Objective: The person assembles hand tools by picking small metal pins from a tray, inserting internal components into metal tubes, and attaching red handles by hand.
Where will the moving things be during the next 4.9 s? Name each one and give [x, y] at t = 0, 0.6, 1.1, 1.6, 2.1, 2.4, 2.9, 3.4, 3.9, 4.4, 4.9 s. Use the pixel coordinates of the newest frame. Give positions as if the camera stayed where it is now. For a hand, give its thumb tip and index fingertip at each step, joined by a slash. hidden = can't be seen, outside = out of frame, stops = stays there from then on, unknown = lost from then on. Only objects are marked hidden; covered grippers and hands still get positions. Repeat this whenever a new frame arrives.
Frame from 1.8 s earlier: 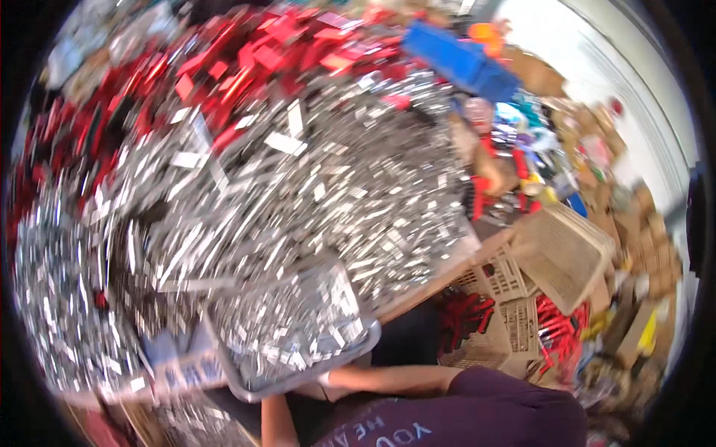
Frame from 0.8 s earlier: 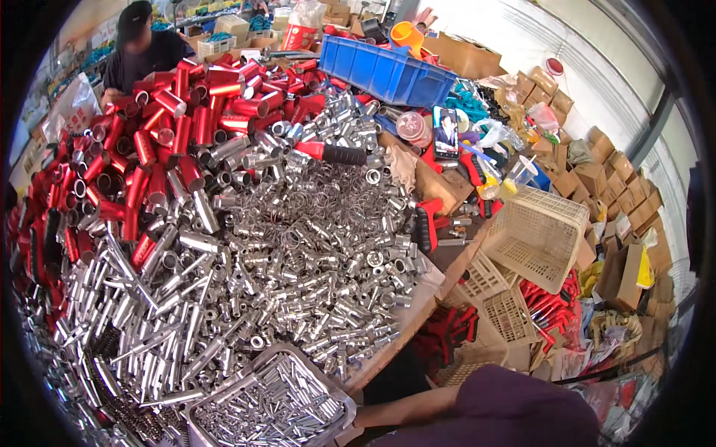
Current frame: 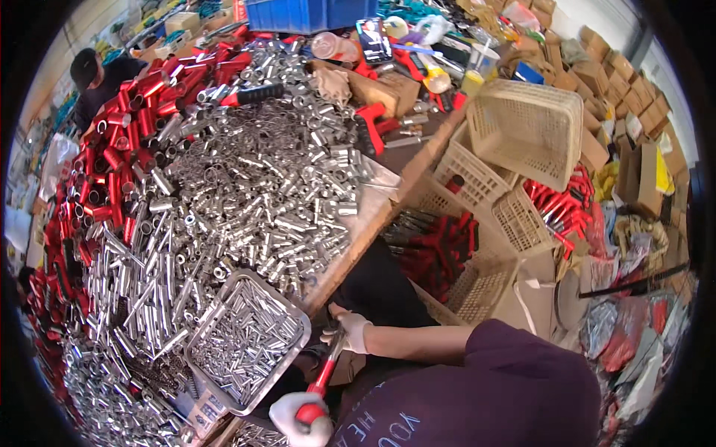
assembled red-handled tool: [321, 380] [454, 275] hidden hidden hidden hidden hidden hidden hidden hidden hidden
thin metal rod: hidden hidden hidden [268, 275] [295, 291] [290, 288] [305, 293] hidden hidden hidden hidden
silver metal tube: hidden hidden hidden hidden hidden [163, 197] [263, 353] [282, 369] [247, 358] [277, 345] [228, 348]
left hand: [323, 409]/[319, 401] [353, 369]/[339, 339] [207, 324]/[197, 314] [236, 297]/[228, 288] [178, 204]/[178, 199] [166, 204]/[160, 201] [263, 368]/[249, 357] [320, 373]/[307, 360] [246, 366]/[259, 352] [262, 375]/[222, 355] [235, 360]/[230, 355]
right hand: [340, 308]/[332, 319] [438, 270]/[440, 255] [368, 276]/[384, 279] [279, 293]/[270, 290] [275, 292]/[273, 295] [275, 290]/[271, 293] [268, 323]/[269, 328] [255, 350]/[251, 372] [273, 387]/[269, 382] [292, 351]/[307, 351] [248, 208]/[252, 178]

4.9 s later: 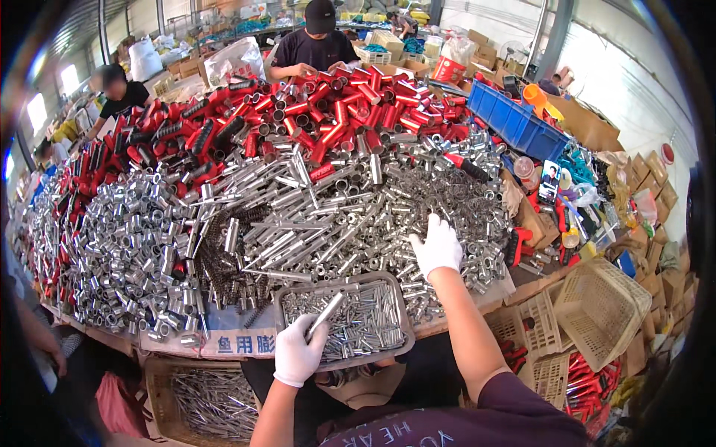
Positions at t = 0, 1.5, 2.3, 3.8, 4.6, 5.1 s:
silver metal tube: [326, 314] [331, 343] [320, 333] [350, 279] [332, 206] [366, 317]
small coil spring: hidden [379, 322] [398, 305] [406, 309] hidden hidden
small metal fitting: hidden hidden hidden hidden [409, 285] [401, 312]
left hand: [324, 326]/[319, 320] [340, 353]/[330, 335] [322, 343]/[310, 333] [356, 288]/[345, 280] [346, 217]/[329, 217] [366, 325]/[357, 307]
right hand: [417, 235]/[433, 219] [372, 338]/[358, 313] [400, 303]/[393, 298] [392, 304]/[400, 294] [411, 296]/[418, 278] [404, 321]/[398, 303]

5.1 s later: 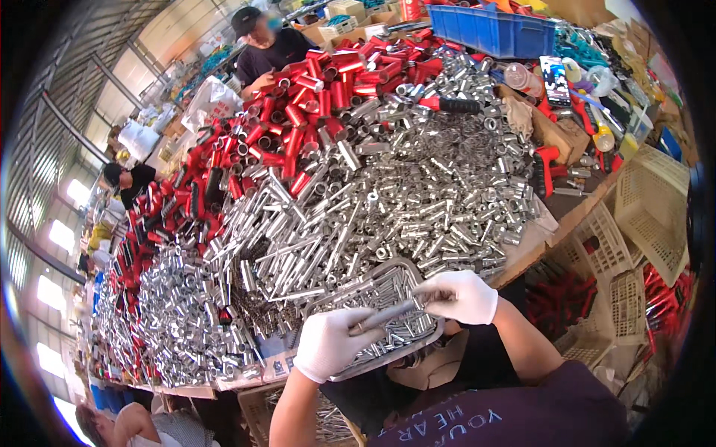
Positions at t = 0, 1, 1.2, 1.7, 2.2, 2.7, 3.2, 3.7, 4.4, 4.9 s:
silver metal tube: [384, 316] [202, 241] [169, 233] [185, 209] [210, 242] [273, 307] [383, 345] [400, 352] [364, 341] [359, 339]
left hand: [381, 327]/[371, 309] [212, 242]/[217, 247] [176, 225]/[183, 231] [193, 213]/[197, 219] [202, 243]/[194, 244] [300, 318]/[295, 314] [364, 362]/[372, 362] [359, 357]/[382, 357] [357, 360]/[363, 348] [356, 358]/[356, 344]
right hand: [429, 308]/[416, 291] [399, 322]/[398, 313] [404, 322]/[402, 316] [413, 316]/[408, 312] [415, 313]/[412, 313] [364, 335]/[344, 321] [467, 294]/[473, 272] [437, 315]/[437, 304] [382, 317]/[383, 311] [391, 318]/[393, 313]

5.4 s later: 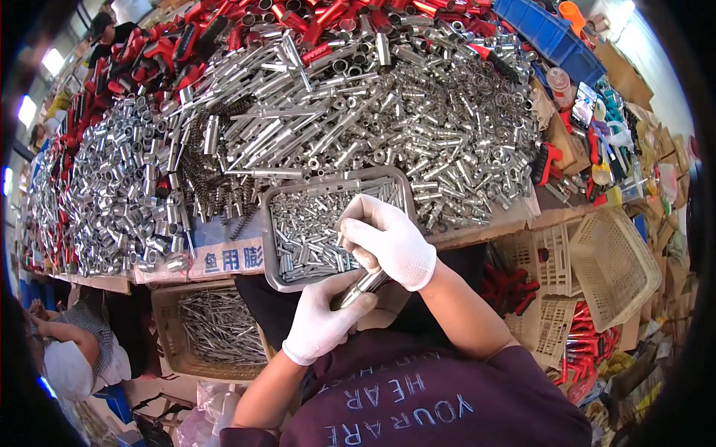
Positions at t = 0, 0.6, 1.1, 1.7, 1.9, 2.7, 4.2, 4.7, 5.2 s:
silver metal tube: [364, 287] [351, 269] [349, 258] [361, 245] [376, 239] [395, 226] [410, 229] [400, 229] [407, 244]
small metal pin: [340, 238] [356, 275] [360, 263] hidden hidden hidden hidden hidden hidden
left hand: [371, 295]/[369, 279] [358, 287]/[356, 272] [355, 273]/[347, 254] [361, 268]/[353, 239] [380, 265]/[368, 236] [395, 258]/[379, 235] [415, 261]/[397, 242] [390, 254]/[378, 229] [389, 268]/[383, 242]
right hand: [345, 223]/[346, 227] [369, 272]/[369, 264] [365, 262]/[366, 261] [393, 231]/[399, 223] [394, 236]/[375, 217] [409, 232]/[409, 195] [422, 228]/[423, 203] [419, 236]/[407, 185] [425, 261]/[411, 227]

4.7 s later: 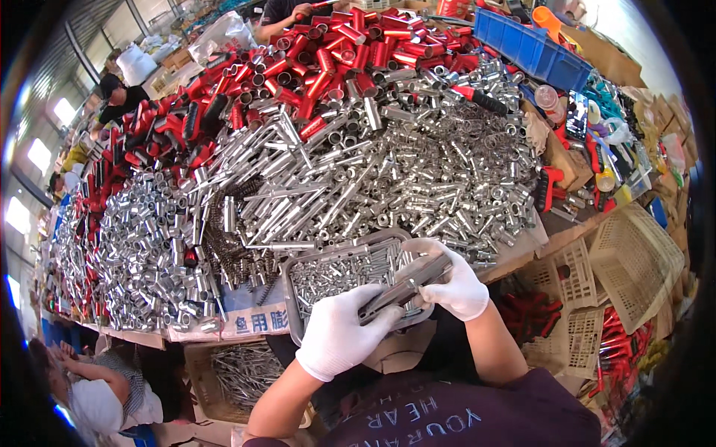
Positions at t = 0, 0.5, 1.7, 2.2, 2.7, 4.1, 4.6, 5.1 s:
silver metal tube: [403, 289] [410, 302] [429, 254] [411, 271] [405, 278] [414, 307] [405, 297] [407, 296]
red metal sleeve: hidden hidden hidden hidden hidden [396, 275] [389, 244] [391, 241]
left hand: [394, 313]/[383, 292] [395, 326]/[388, 303] [422, 286]/[407, 265] [304, 125]/[306, 113] [296, 138]/[296, 124] [414, 251]/[401, 248] [369, 128]/[349, 124] [359, 130]/[353, 126]
right hand: [419, 294]/[408, 247] [429, 314]/[414, 286] [434, 260]/[407, 246] [418, 243]/[400, 255] [400, 251]/[386, 271] [380, 294]/[378, 298] [379, 269]/[369, 270] [380, 267]/[377, 275]

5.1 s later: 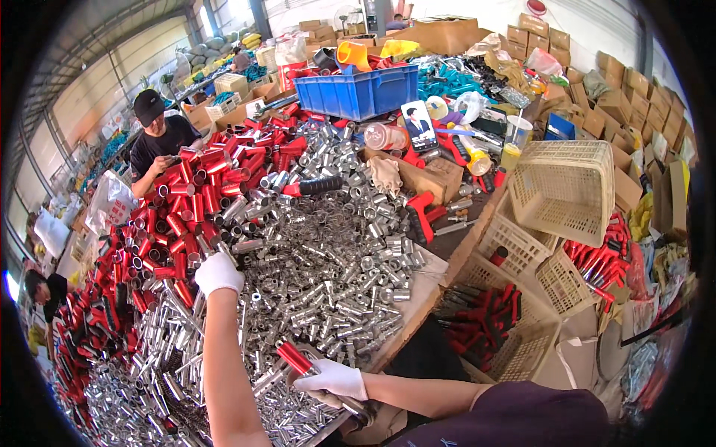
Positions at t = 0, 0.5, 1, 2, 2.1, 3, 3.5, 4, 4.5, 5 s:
red metal sleeve: [294, 359] [295, 357] [292, 368] [302, 368] [303, 368] [301, 371] [292, 365] [295, 372] [303, 379] [322, 423]
red metal sleeve: hidden hidden [220, 256] [231, 268] stops
red and black grip handle: [312, 187] [312, 187] [312, 187] [312, 187] [312, 187] [312, 187] [312, 187] [312, 177] [181, 324] [230, 407]
left hand: [230, 271]/[225, 269] [188, 264]/[186, 268] [201, 310]/[199, 296] [249, 340]/[252, 336] [249, 341]/[251, 337] [265, 336]/[266, 329] [280, 222]/[269, 213] [300, 193]/[304, 167] [186, 336]/[156, 299] [232, 406]/[197, 383]
right hand: [295, 384]/[301, 388] [297, 383]/[308, 386] [304, 392]/[298, 393] [309, 395]/[303, 393] [309, 395]/[303, 393] [307, 399]/[301, 397] [295, 392]/[296, 392] [293, 394]/[295, 395] [309, 410]/[305, 399] [329, 439]/[328, 425]

